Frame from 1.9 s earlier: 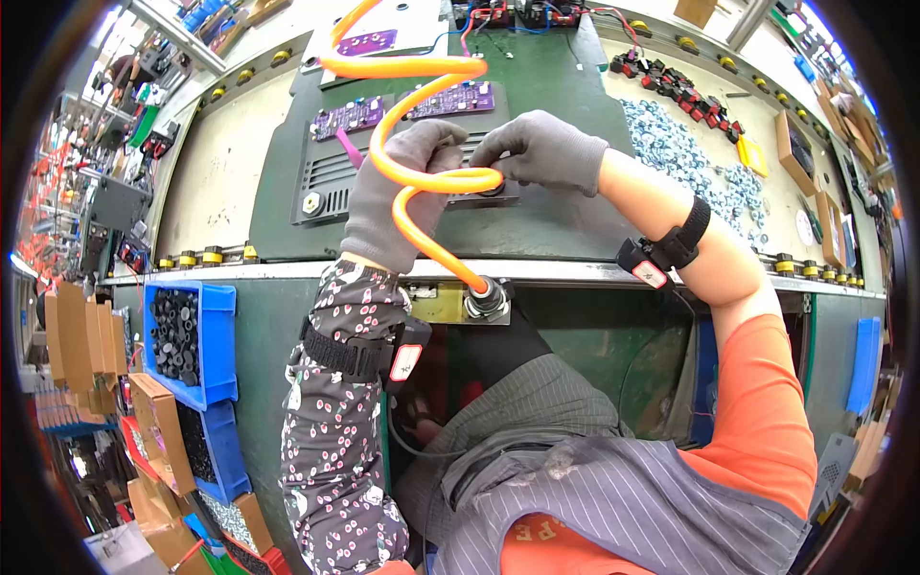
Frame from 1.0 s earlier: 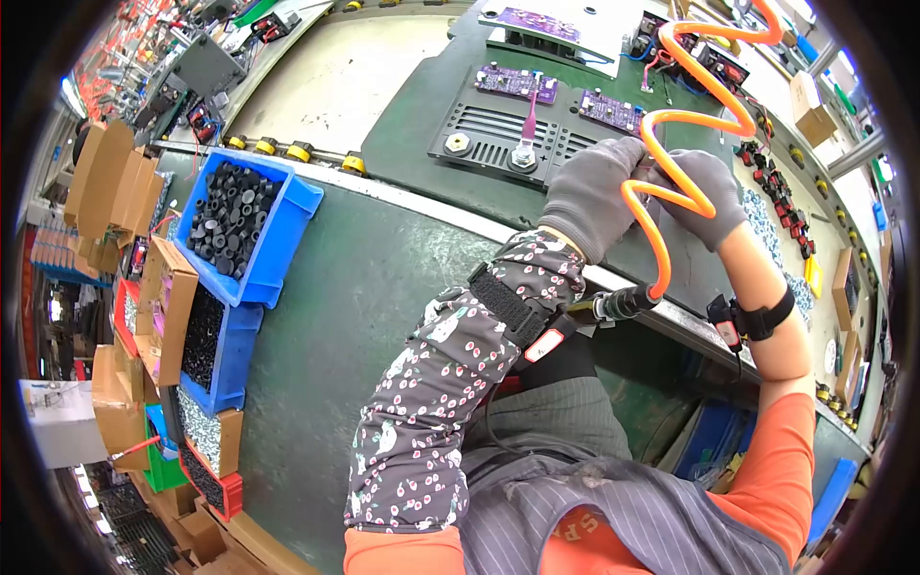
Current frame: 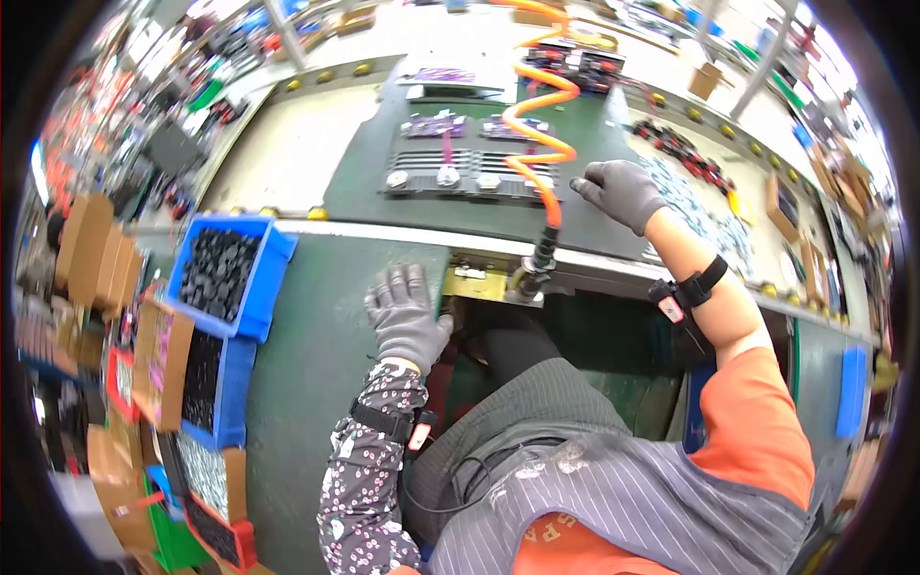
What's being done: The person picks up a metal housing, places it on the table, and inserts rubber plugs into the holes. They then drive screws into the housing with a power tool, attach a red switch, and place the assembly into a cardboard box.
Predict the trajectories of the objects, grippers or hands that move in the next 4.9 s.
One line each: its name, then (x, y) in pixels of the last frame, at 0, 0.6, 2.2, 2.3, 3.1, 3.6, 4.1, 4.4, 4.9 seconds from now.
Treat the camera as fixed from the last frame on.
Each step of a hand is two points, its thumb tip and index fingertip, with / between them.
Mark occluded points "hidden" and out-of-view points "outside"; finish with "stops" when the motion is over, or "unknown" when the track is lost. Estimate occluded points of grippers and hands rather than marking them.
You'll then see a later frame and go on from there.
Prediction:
gray vented metal housing: hidden (803, 531) (809, 440) (802, 433) (377, 480) (376, 344) (355, 356) stops
gray vented metal housing: hidden hidden (856, 381) (857, 380) (233, 486) (347, 461) (356, 431) stops

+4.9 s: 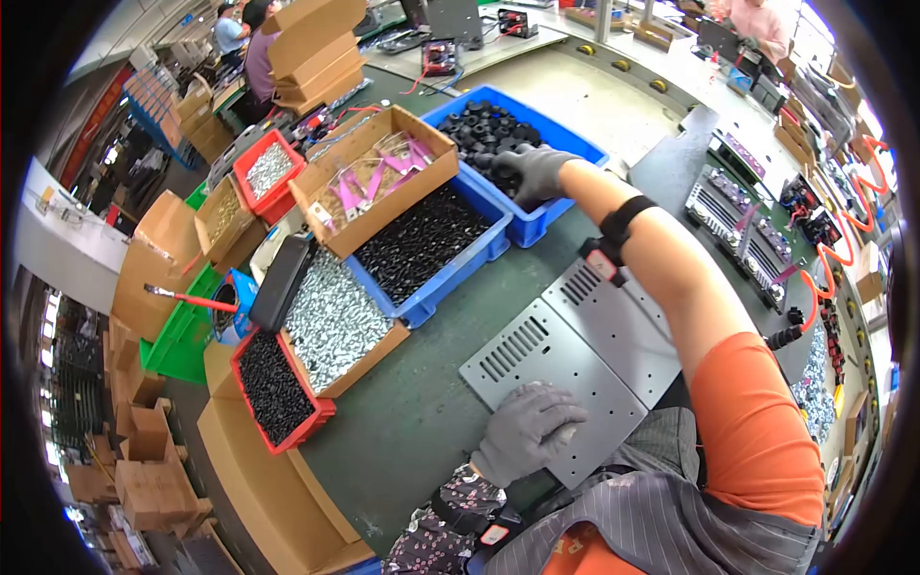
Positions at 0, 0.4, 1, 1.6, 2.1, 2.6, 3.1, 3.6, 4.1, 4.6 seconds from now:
black rubber plug: hidden hidden hidden hidden hidden (646, 349) (646, 349) (646, 349) (608, 308) (609, 277)
black rubber plug: hidden hidden hidden hidden hidden (612, 305) (632, 320) stops
left hand: (575, 426)/(580, 412) (571, 425)/(579, 413) (571, 424)/(578, 413) (571, 425)/(577, 413) (556, 401)/(540, 355) (582, 373)/(574, 314) (587, 377)/(574, 333) (551, 397)/(536, 373) (354, 347)/(341, 323) (354, 317)/(338, 301)
right hand: (516, 206)/(498, 160) (517, 200)/(510, 175) (521, 201)/(512, 169) (519, 185)/(513, 169) (588, 334)/(573, 322) (614, 379)/(598, 312) (653, 340)/(645, 312) (637, 375)/(631, 351) (619, 296)/(609, 296) (559, 189)/(549, 181)

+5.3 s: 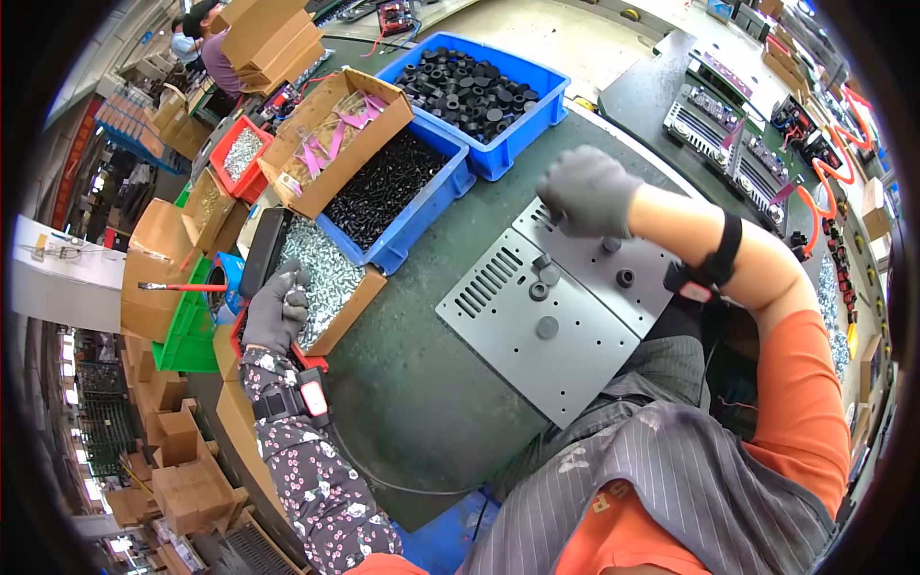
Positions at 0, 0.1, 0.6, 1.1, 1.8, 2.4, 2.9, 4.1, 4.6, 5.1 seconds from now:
pneumatic screwdriver with orange hose: (774, 269) (774, 269) (774, 269) (762, 293) (760, 318) (730, 324) (738, 290) (507, 202) (447, 203) (398, 231)
handful of silver screws: (298, 287) (294, 285) (278, 314) (430, 374) (556, 402) (550, 410) (553, 391) hidden hidden hidden
black rubber plug: (546, 328) (546, 328) (546, 328) (546, 328) (546, 328) (546, 328) (546, 328) (449, 311) (458, 318) (455, 317)
left hand: (288, 274)/(294, 264) (283, 273)/(289, 260) (273, 288)/(282, 271) (415, 345)/(429, 318) (543, 380)/(562, 358) (545, 373)/(568, 354) (552, 358)/(572, 349) (461, 318)/(448, 299) (466, 324)/(452, 299) (466, 319)/(450, 308)
right hand: (567, 210)/(565, 199) (580, 239)/(580, 229) (731, 328)/(732, 319) (730, 289)/(732, 265) (752, 385)/(768, 314) (715, 364)/(724, 282) (747, 273)/(719, 207) (482, 205)/(448, 155) (416, 234)/(394, 195) (372, 285)/(367, 251)

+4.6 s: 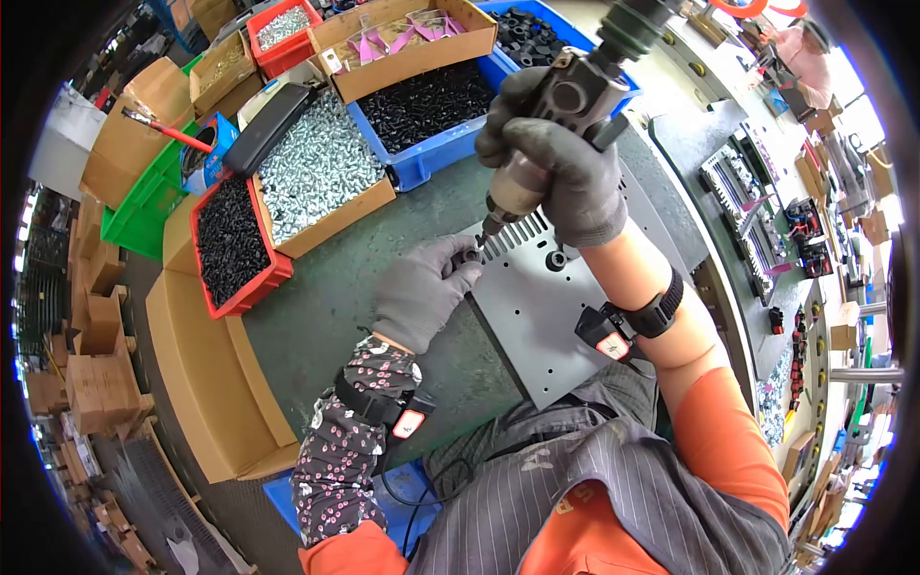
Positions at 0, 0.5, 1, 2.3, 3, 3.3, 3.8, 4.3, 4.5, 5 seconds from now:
pneumatic screwdriver with orange hose: (558, 122) (474, 132) (551, 120) (786, 298) (727, 177) (669, 126) (591, 112) (656, 126) (742, 190) (793, 274)
handful of silver screws: hidden hidden (428, 251) (574, 351) hidden hidden hidden (505, 278) (524, 290) (572, 315)
black rubber plug: (573, 237) (573, 237) (573, 237) (573, 237) (545, 230) (541, 215) stops
left hand: (477, 268)/(468, 237) (478, 263)/(460, 247) (458, 247)/(450, 234) (582, 307)/(604, 310) (539, 230)/(523, 214) (543, 224)/(535, 208) (546, 216)/(536, 199) (514, 238)/(527, 232) (528, 250)/(545, 249) (579, 275)/(559, 344)
right hand: (525, 131)/(509, 87) (428, 172)/(434, 137) (486, 177)/(481, 128) (756, 332)/(749, 258) (710, 182)/(691, 150) (643, 131)/(631, 108) (551, 150)/(546, 109) (615, 151)/(607, 105) (707, 211)/(698, 153) (793, 300)/(767, 238)

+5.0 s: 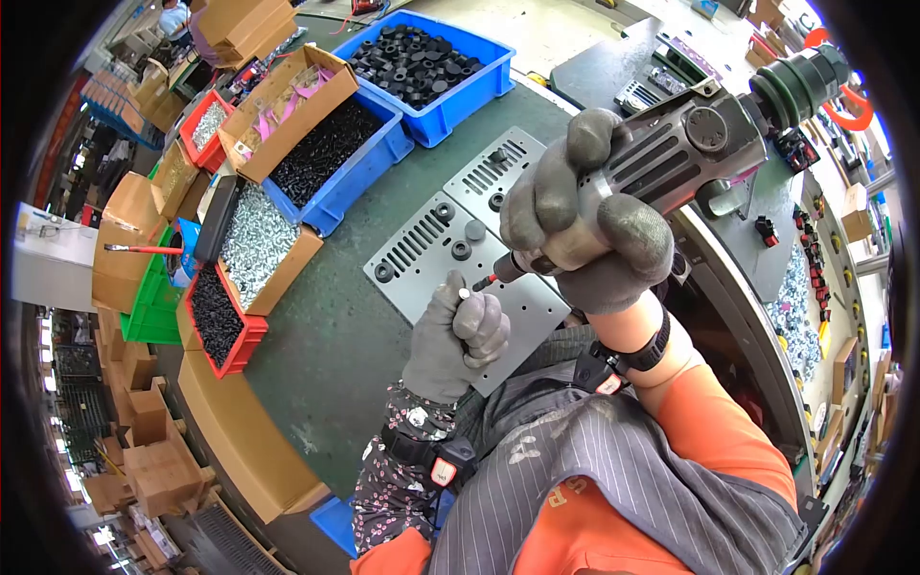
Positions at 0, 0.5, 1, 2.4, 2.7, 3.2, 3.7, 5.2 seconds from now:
pneumatic screwdriver with orange hose: (654, 170) (718, 189) (640, 100) (502, 64) (603, 118) (689, 171) (737, 165) (528, 45)
handful of silver screws: (466, 303) (518, 316) hidden (390, 233) (426, 285) (496, 309) hidden hidden
black rubber plug: (497, 203) (497, 203) (483, 191) (468, 187) stops
black rubber plug: (497, 157) (497, 157) (497, 157) (497, 157) (497, 157) (497, 157) (497, 157) (521, 137)
left hand: (447, 265)/(451, 334) (506, 249)/(523, 311) (481, 190)/(470, 180) (388, 199)/(403, 188) (422, 251)/(434, 227) (479, 258)/(518, 265) (543, 231)/(575, 245) (535, 145)/(526, 142)
right hand: (629, 208)/(584, 145) (702, 220)/(664, 161) (620, 106)/(596, 85) (458, 92)/(455, 64) (565, 144)/(535, 97) (638, 220)/(620, 143) (722, 186)/(692, 139) (501, 67)/(505, 51)

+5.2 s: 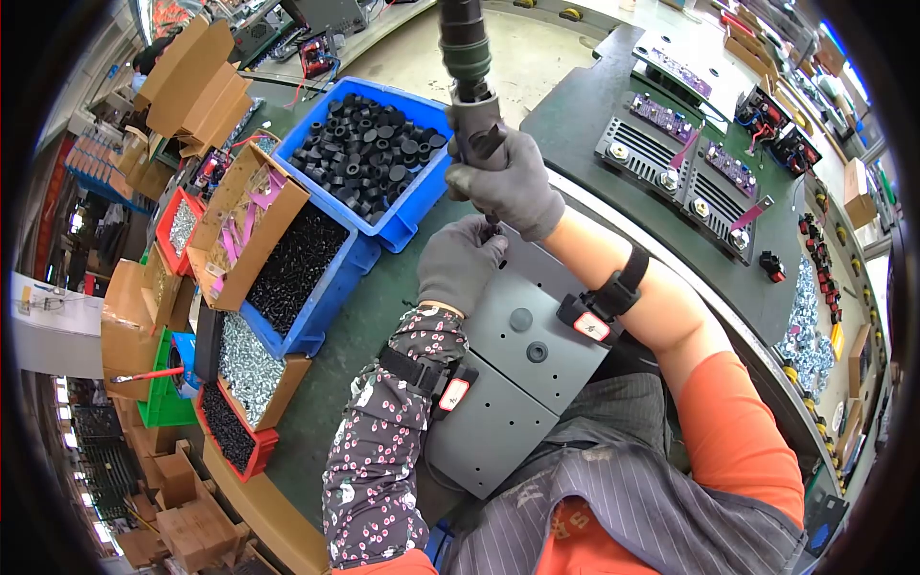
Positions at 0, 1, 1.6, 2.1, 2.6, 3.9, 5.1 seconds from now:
pneumatic screwdriver with orange hose: (477, 132) (710, 330) (701, 453) (686, 468) (719, 367) (668, 248) (713, 433)
handful of silver screws: hidden (447, 409) (499, 462) (504, 458) hidden hidden (527, 442)
left hand: (507, 241)/(497, 234) (449, 368)/(473, 348) (496, 433)/(518, 410) (496, 434)/(524, 420) (540, 423)/(555, 416) (581, 314)/(568, 294) (519, 416)/(546, 408)
right hand: (449, 174)/(452, 143) (662, 379)/(629, 286) (658, 486)/(654, 399) (630, 506)/(625, 419) (715, 384)/(689, 327) (624, 304)/(618, 248) (672, 478)/(668, 384)

